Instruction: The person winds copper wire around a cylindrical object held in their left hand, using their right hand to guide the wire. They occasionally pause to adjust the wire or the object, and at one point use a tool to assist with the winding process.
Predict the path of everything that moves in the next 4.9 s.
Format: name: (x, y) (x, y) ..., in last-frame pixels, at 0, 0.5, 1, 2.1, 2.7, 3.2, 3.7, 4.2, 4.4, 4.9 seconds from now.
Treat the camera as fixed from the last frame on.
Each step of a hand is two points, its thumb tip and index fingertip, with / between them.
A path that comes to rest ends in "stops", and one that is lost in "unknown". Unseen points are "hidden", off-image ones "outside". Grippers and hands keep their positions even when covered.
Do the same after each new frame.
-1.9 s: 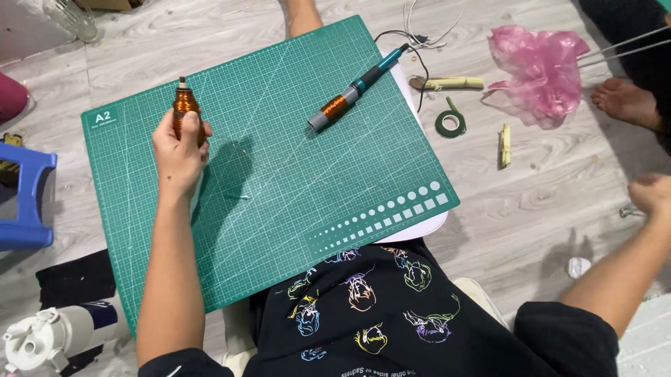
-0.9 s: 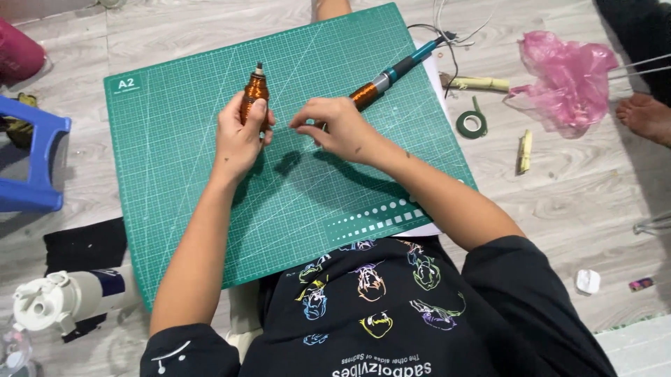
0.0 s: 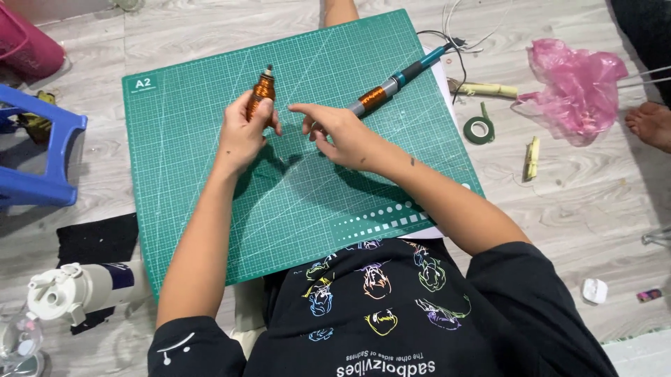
copper wire coil on a tapered spool: (261, 98) (279, 108) (279, 111) (290, 138) (307, 151) (298, 129) (287, 122) (291, 118) (287, 119) (308, 165)
left hand: (268, 99)/(274, 106) (291, 111)/(293, 114) (275, 106)/(290, 107) (295, 142)/(296, 124) (316, 165)/(317, 146) (307, 140)/(307, 130) (301, 131)/(300, 124) (302, 126)/(301, 117) (298, 130)/(296, 112) (310, 173)/(309, 149)
right hand: (318, 130)/(291, 107) (302, 120)/(298, 122) (303, 128)/(297, 128) (313, 134)/(308, 132) (313, 130)/(318, 126) (325, 139)/(330, 140) (327, 129)/(330, 118) (319, 130)/(316, 130) (314, 131)/(311, 137) (328, 129)/(326, 130)

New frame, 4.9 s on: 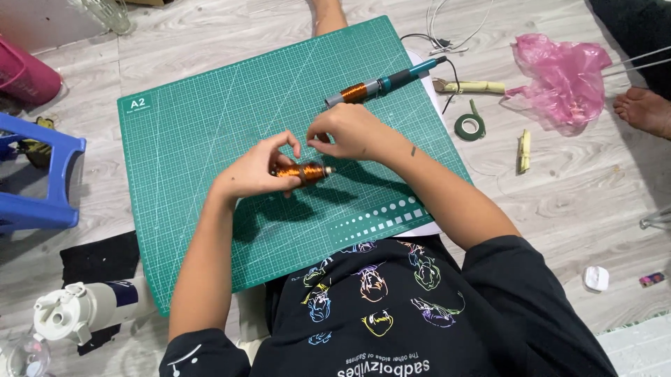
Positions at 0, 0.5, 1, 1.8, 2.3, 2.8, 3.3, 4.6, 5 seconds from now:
copper wire coil on a tapered spool: (298, 174) (288, 143) (281, 138) (258, 118) (258, 122) (274, 130) (270, 122) (294, 160) (295, 161)
left hand: (300, 182)/(298, 159) (296, 147)/(289, 135) (282, 143)/(279, 125) (258, 114)/(265, 114) (263, 122)/(270, 121) (292, 134)/(287, 116) (285, 127)/(280, 108) (306, 173)/(298, 144) (300, 170)/(298, 148)
right hand: (316, 139)/(314, 140) (309, 145)/(316, 147) (310, 144)/(308, 147) (298, 142)/(297, 140) (305, 119)/(299, 118) (302, 133)/(299, 134) (331, 110)/(345, 128) (319, 149)/(310, 144) (311, 147)/(308, 144)

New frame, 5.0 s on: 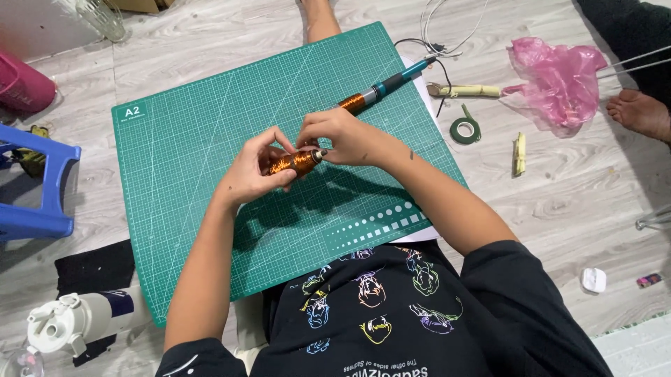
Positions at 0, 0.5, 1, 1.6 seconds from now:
copper wire coil on a tapered spool: (290, 164) (282, 162) (269, 134) (263, 127)
left hand: (296, 174)/(293, 151) (299, 179)/(288, 146) (275, 139)/(272, 131) (256, 121)/(271, 123)
right hand: (306, 151)/(304, 148) (305, 145)/(299, 143) (309, 136)/(296, 140) (291, 132)/(284, 131)

